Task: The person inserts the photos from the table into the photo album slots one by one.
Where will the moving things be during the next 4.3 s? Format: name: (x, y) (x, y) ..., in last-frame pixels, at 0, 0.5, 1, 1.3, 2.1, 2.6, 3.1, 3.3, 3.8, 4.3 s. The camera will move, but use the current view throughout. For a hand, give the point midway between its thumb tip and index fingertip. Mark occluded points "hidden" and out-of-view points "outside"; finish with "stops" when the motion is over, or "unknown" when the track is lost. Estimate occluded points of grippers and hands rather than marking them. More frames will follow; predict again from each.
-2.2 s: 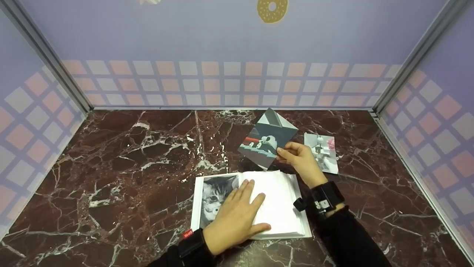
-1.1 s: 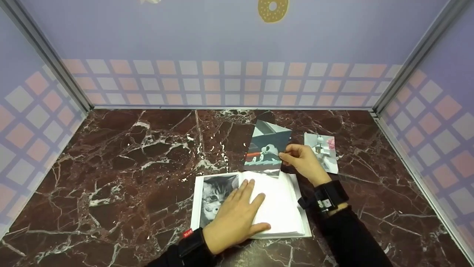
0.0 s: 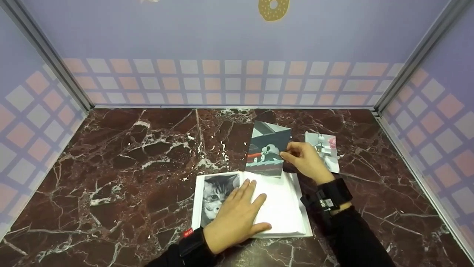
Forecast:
dark teal photo of a white animal: (267, 150) (268, 149) (265, 150) (264, 152) (262, 158) (263, 162) (262, 165) (263, 166) (263, 169) (264, 171)
right hand: (281, 153) (282, 153) (275, 150) (275, 152) (273, 155) stops

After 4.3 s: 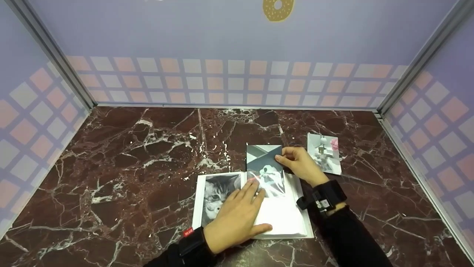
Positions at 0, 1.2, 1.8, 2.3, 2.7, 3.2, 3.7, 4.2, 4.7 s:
dark teal photo of a white animal: (266, 171) (266, 179) (266, 179) (266, 183) (266, 184) (266, 188) (266, 190) (266, 193) (266, 195)
left hand: (265, 204) (266, 205) (271, 222) stops
right hand: (275, 157) (269, 156) (268, 154) (266, 158) (266, 160) (266, 161) (267, 163) stops

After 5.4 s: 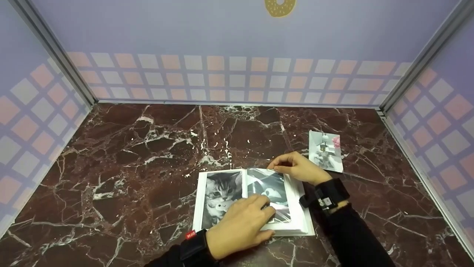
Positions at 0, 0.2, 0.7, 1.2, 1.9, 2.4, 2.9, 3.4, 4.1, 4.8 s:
left hand: (270, 220) (269, 220) (270, 220) (270, 220) (270, 219) (272, 217) (268, 215) (269, 207) (262, 200) (221, 207)
right hand: (268, 168) (268, 168) (267, 167) (267, 169) (278, 154) (299, 144) (304, 142) stops

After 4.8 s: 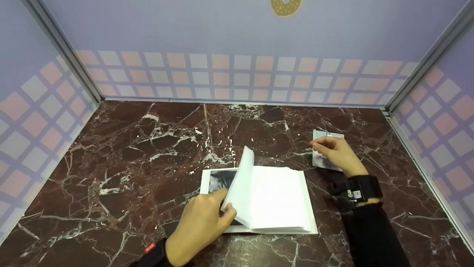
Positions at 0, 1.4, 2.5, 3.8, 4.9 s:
left hand: (224, 204) (205, 221) (252, 213) unknown
right hand: (309, 141) (309, 142) (333, 144) (337, 149) (338, 150)

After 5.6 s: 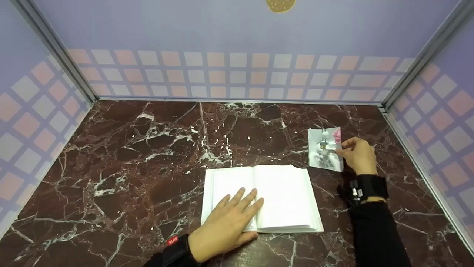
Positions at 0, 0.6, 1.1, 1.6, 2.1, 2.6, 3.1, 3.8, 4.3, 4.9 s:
light grey photo with pink flowers: (326, 148) (325, 148) (326, 148) (327, 148) (329, 145) (327, 136) (310, 132) (273, 133) (250, 136) (237, 139)
right hand: (336, 146) (336, 146) (336, 147) (339, 145) (339, 139) (339, 134) (322, 130) (285, 135) (262, 139) (249, 141)

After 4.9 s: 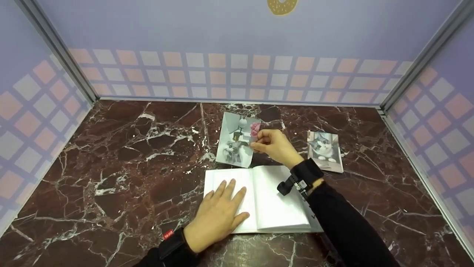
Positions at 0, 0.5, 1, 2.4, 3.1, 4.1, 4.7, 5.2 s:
light grey photo with pink flowers: (238, 139) (235, 139) (233, 140) (234, 151) (233, 159) (233, 167) (233, 173) (232, 176)
right hand: (250, 142) (247, 144) (244, 145) (247, 153) (245, 157) (242, 156) stops

